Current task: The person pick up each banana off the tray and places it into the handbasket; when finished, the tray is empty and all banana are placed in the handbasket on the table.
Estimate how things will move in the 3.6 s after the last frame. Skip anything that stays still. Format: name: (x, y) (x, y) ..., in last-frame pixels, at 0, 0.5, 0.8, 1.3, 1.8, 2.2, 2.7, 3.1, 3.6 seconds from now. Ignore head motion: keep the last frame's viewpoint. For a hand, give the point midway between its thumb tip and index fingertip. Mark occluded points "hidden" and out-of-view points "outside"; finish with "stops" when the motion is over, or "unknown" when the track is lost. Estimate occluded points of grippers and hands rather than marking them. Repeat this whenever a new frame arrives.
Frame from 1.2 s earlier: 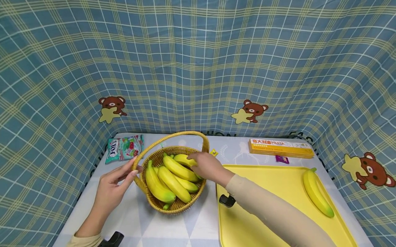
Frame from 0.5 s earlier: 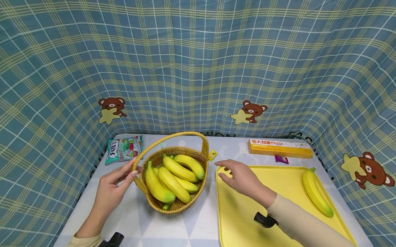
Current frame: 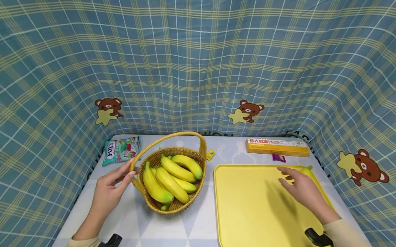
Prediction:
yellow banana: (314, 187) (312, 191) (302, 186) (261, 180) (205, 180) (184, 174) (185, 174) (188, 175) (190, 175)
right hand: (277, 175) (304, 184) (295, 181) (257, 177) (202, 176) (178, 166) (180, 167) (184, 166) (185, 167)

